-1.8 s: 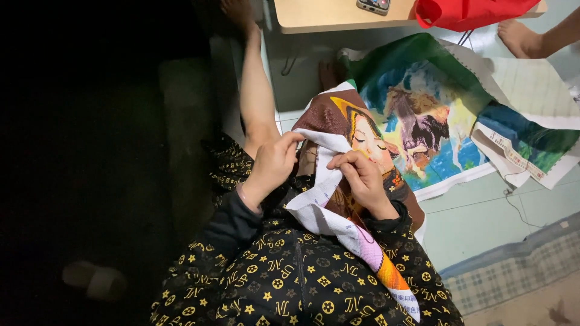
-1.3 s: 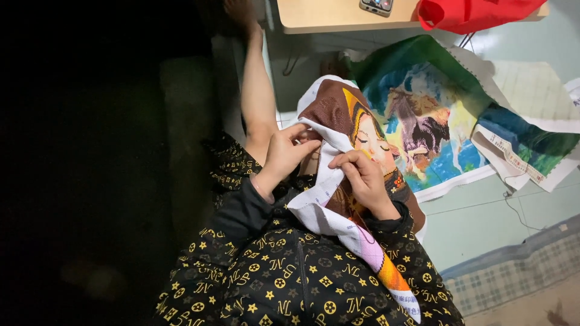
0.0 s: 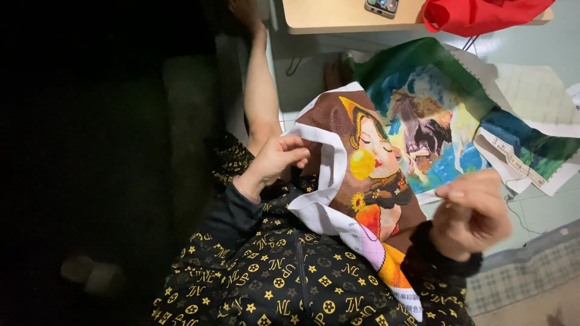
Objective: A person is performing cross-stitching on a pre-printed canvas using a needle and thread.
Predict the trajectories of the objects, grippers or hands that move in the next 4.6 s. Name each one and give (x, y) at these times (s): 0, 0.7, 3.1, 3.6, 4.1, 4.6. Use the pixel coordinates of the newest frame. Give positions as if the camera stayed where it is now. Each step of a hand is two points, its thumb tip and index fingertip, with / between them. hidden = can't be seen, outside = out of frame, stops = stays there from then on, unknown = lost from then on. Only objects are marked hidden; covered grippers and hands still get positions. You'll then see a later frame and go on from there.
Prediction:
needle with dark thread: (435, 193) (484, 254) hidden hidden (334, 169) (324, 160)
left hand: (304, 153)/(310, 150) (309, 165)/(311, 166) (321, 166)/(316, 151) (306, 153)/(305, 146) (316, 157)/(311, 143) (321, 162)/(315, 148)
right hand: (455, 197)/(453, 199) (525, 293)/(502, 285) unknown

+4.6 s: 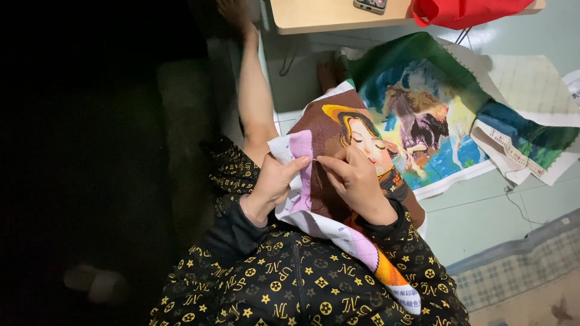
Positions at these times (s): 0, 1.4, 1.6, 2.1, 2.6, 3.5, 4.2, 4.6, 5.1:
right hand: (325, 163)/(318, 161) (332, 160)/(325, 158) (330, 161)/(323, 160) (330, 162)/(323, 161) (321, 158)/(313, 154) (573, 300)/(556, 264) (327, 164)/(320, 161) (328, 167)/(320, 163) (327, 160)/(323, 160)

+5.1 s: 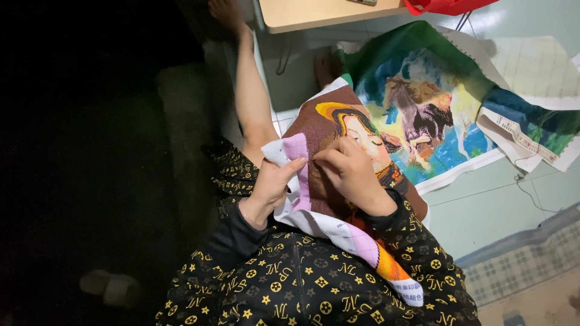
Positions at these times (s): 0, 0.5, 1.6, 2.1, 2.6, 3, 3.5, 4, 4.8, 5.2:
needle with dark thread: (311, 159) (313, 159) (349, 161) (336, 164) (325, 167) (318, 169) (309, 162) stops
right hand: (321, 157)/(316, 158) (325, 159)/(319, 160) (362, 163)/(352, 160) (514, 297)/(494, 306) (301, 207)/(302, 205) (327, 169)/(319, 165) (321, 166)/(313, 163) (321, 167)/(314, 165) (319, 161)/(315, 161) (322, 161)/(316, 160)

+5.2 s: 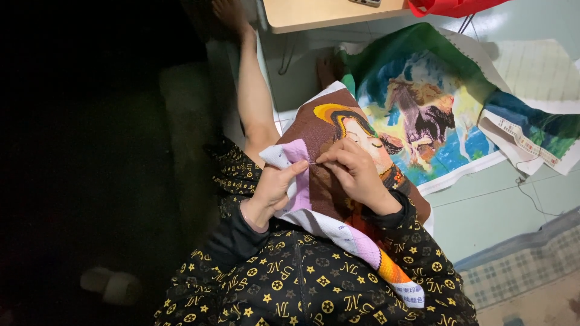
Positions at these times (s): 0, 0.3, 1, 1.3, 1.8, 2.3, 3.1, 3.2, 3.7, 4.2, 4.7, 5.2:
right hand: (324, 162)/(319, 161) (327, 162)/(320, 161) (325, 167)/(316, 163) (326, 160)/(319, 160) (329, 163)/(319, 162) (325, 162)/(319, 162) (326, 164)/(318, 163) (325, 164)/(318, 163) (328, 165)/(317, 163) (328, 165)/(319, 163) (313, 159)/(306, 161) (484, 259)/(488, 268)

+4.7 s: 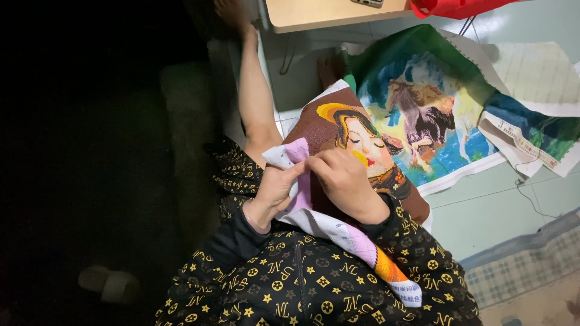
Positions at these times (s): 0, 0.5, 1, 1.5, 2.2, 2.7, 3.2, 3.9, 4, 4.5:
needle with dark thread: (307, 160) (321, 167) (334, 174) (309, 162) (311, 162) (312, 162) (311, 162) (393, 182) (469, 202) hidden
left hand: (309, 166)/(304, 153) (305, 164)/(303, 148) (304, 165)/(300, 152) (304, 165)/(298, 152) (307, 166)/(301, 153) (309, 165)/(303, 153) (310, 166)/(301, 152) (303, 165)/(301, 145) (303, 166)/(302, 148) (303, 153)/(301, 136)
right hand: (313, 158)/(305, 161) (485, 258)/(488, 268) (343, 178)/(333, 175) (322, 168)/(312, 164) (319, 159)/(316, 160) (323, 159)/(317, 159) (317, 163)/(315, 160) (451, 208)/(462, 195) (524, 248)/(509, 237) (375, 228)/(364, 226)

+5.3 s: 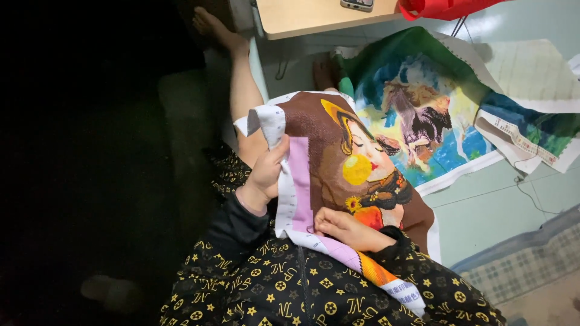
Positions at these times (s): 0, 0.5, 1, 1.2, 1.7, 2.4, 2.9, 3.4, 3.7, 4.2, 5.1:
needle with dark thread: hidden hidden hidden hidden (323, 210) (320, 170) (319, 171) (320, 170) (320, 171) (320, 170) hidden
left hand: (282, 138)/(298, 141) (290, 144)/(311, 145) (306, 171)/(302, 164) (304, 168)/(299, 159) (315, 171)/(307, 155) (313, 173)/(305, 157) (315, 174)/(307, 158) (314, 173)/(306, 159) (316, 172)/(307, 158) (315, 175)/(306, 159) (296, 166)/(293, 151)
right hand: (319, 226)/(317, 229) (345, 242)/(332, 236) (337, 232)/(326, 228) (361, 200)/(353, 202) (343, 213)/(335, 215) (333, 174)/(325, 173) (331, 176)/(324, 174) (330, 168)/(325, 168) (330, 170)/(324, 169) (331, 169)/(325, 168) (491, 232)/(526, 212)

